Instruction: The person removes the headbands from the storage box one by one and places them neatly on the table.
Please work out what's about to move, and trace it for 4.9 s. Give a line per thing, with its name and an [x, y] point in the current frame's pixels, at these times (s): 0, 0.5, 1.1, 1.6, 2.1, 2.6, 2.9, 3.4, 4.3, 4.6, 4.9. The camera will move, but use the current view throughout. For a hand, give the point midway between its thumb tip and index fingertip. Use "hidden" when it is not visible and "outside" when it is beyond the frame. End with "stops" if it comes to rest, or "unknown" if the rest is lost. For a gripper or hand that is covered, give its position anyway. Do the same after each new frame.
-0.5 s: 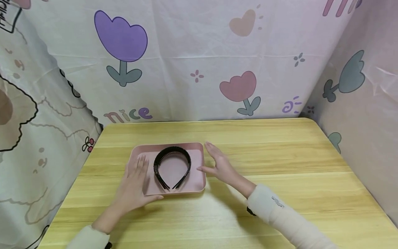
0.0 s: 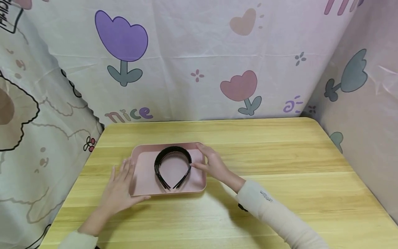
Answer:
black toothed headband: [173, 166] [173, 166] [173, 166] [173, 166] [173, 165] [173, 165] [173, 165] [173, 164] [184, 158] [189, 156] [197, 153]
left hand: [136, 180] [124, 181] [123, 182] [125, 185] stops
right hand: [189, 155] [184, 150] [179, 151] [178, 152] [179, 152] [179, 152] [178, 152] [179, 151] [189, 146] [195, 144] [203, 141]

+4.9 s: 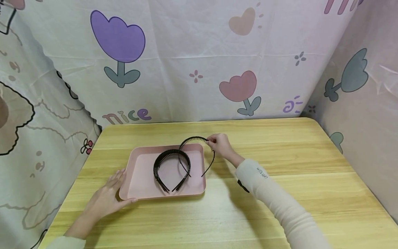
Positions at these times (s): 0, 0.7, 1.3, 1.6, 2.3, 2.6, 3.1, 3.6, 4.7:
black toothed headband: [197, 155] [212, 150] [221, 150] stops
right hand: [202, 143] [218, 139] [226, 138] [227, 140] [226, 140] [226, 141] [224, 142] [225, 138] [216, 136]

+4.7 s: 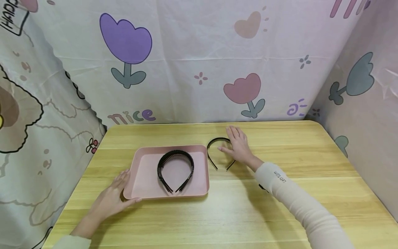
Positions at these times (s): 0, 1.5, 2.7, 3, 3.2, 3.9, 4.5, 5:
right hand: [220, 138] [190, 152] [181, 154] [181, 154] [181, 155] [180, 155] [180, 154] [182, 152]

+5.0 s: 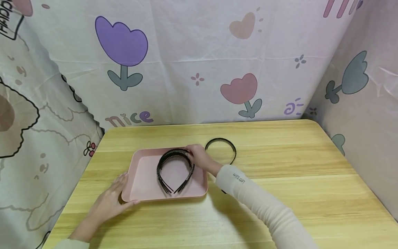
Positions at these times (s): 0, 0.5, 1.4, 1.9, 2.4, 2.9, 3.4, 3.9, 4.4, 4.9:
black toothed headband: [177, 168] [184, 165] [204, 159] [216, 157] [225, 156] [236, 154] [249, 151] [255, 152] stops
right hand: [180, 153] [188, 151] [208, 145] [220, 144] [230, 143] [242, 142] [256, 140] [262, 141] stops

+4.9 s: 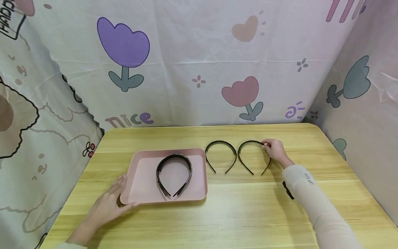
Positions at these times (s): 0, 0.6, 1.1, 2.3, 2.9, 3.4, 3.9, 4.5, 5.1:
right hand: [260, 145] [261, 145] [260, 146] [248, 141] [230, 145] [216, 148] unknown

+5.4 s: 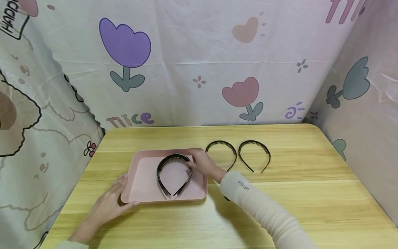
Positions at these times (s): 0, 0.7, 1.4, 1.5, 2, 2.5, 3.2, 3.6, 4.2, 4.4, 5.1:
dark brown toothed headband: [174, 174] [175, 174] [175, 174] [175, 174] [173, 172] [178, 170] [197, 167] [206, 166] [222, 164] [227, 163] [244, 161]
right hand: [180, 159] [182, 162] [181, 161] [181, 161] [182, 160] [186, 157] [203, 154] [212, 153] [228, 151] [234, 151] [252, 150]

